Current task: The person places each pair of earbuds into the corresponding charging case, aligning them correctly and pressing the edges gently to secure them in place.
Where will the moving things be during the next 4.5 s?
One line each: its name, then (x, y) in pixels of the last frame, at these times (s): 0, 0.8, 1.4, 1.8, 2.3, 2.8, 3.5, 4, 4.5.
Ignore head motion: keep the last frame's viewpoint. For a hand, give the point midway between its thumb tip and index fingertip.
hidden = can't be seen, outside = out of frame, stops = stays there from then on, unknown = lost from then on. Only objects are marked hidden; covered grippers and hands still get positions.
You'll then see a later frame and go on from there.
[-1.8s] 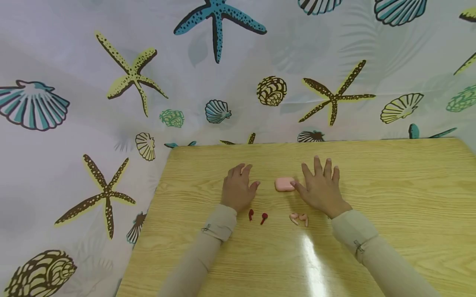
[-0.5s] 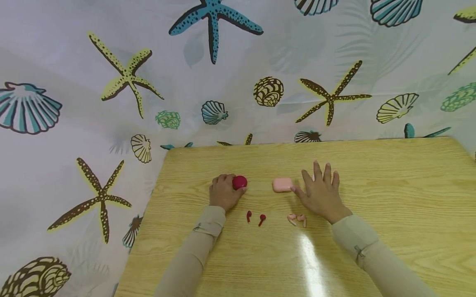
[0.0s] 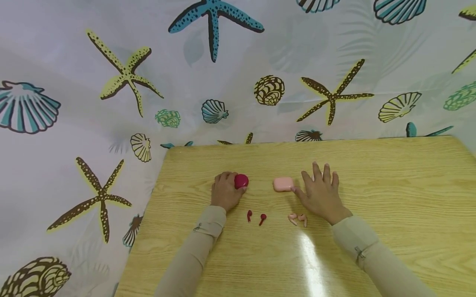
round red charging case: (241, 181) (262, 181) (272, 186) (274, 188) (276, 193) (273, 194) stops
left hand: (243, 178) (263, 179) (272, 185) (275, 187) (274, 192) stops
right hand: (296, 179) (292, 177) (285, 175) (279, 186) (278, 192) (275, 194) (273, 189) (272, 185) (271, 183)

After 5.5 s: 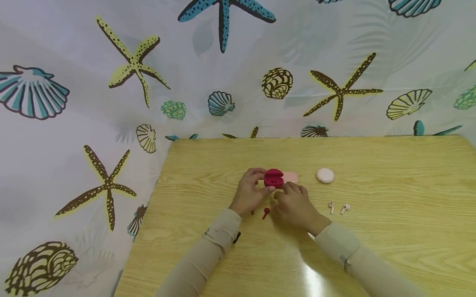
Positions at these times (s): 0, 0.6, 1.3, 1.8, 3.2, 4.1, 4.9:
red earbud: (266, 213) (266, 213) hidden hidden hidden (282, 198) (290, 189)
right hand: (274, 200) (266, 207) (266, 207) (270, 208) (271, 203) (283, 199) (291, 190)

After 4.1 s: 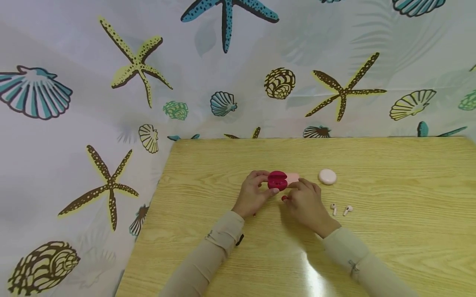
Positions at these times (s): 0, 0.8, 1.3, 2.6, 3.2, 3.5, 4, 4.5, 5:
red earbud: (284, 199) (292, 189) (296, 183) (287, 173) (283, 171) stops
right hand: (285, 200) (293, 191) (297, 186) (287, 175) (284, 174) stops

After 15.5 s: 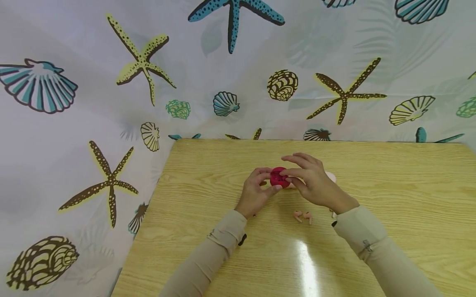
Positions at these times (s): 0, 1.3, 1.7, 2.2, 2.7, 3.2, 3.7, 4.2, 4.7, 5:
right hand: (284, 176) (286, 173) (283, 174) (277, 176) (272, 176) (275, 176) stops

